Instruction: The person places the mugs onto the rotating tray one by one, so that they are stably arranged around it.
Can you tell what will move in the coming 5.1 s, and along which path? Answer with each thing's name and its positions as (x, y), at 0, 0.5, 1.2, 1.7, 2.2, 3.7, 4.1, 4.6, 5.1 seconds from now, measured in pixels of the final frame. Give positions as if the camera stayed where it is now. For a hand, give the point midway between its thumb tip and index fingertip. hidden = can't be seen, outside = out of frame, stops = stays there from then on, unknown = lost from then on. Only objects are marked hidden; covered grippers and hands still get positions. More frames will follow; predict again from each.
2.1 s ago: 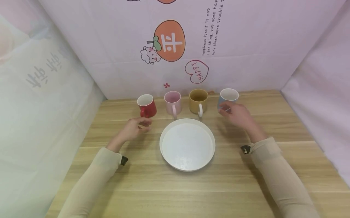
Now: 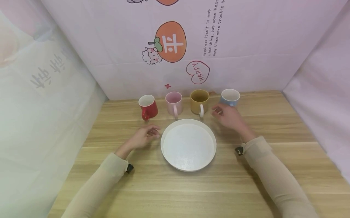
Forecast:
right hand: (216, 110) (214, 110) (212, 110) (209, 110) (206, 109) (207, 110) (207, 110) (209, 109) (211, 108)

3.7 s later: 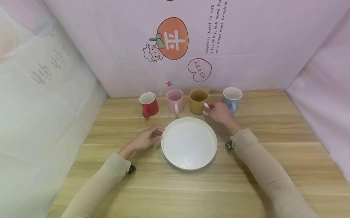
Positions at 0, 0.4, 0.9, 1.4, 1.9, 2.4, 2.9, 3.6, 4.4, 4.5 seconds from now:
yellow mug with white handle: (199, 101) (199, 101) (200, 101) (200, 100) (200, 101) (198, 104) (195, 107) (189, 113) (181, 121) (180, 122)
right hand: (209, 109) (209, 109) (211, 108) (213, 107) (213, 109) (213, 112) (212, 114) (205, 121) (199, 127) (198, 128)

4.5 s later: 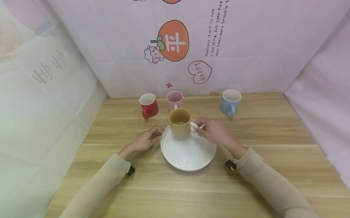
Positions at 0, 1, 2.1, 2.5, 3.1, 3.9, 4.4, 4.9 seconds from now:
yellow mug with white handle: (180, 123) (176, 128) (174, 128) (175, 129) (174, 128) (171, 133) stops
right hand: (197, 129) (193, 133) (193, 128) (193, 124) (192, 122) (197, 118) (201, 117) (205, 116)

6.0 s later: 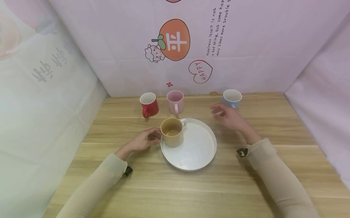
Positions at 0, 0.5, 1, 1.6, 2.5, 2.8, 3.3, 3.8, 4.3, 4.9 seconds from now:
right hand: (216, 111) (219, 110) (222, 110) (227, 109) (236, 108) (239, 107) stops

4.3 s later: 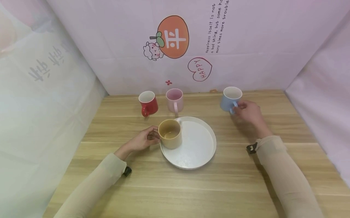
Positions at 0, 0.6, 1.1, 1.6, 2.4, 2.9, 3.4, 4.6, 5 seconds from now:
light blue mug: (231, 99) (231, 98) (231, 99) (228, 100) (221, 101) (215, 104) (211, 106) (199, 117) (195, 121)
right hand: (238, 107) (239, 108) (240, 107) (239, 107) (233, 109) (229, 112) (227, 114) (215, 125) (212, 129)

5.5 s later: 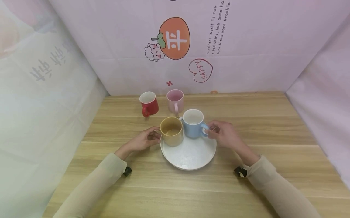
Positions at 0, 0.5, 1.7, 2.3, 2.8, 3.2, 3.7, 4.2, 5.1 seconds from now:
right hand: (209, 131) (207, 131) (208, 128) (209, 125) (209, 125) (209, 124) (210, 123) (213, 125) (215, 130)

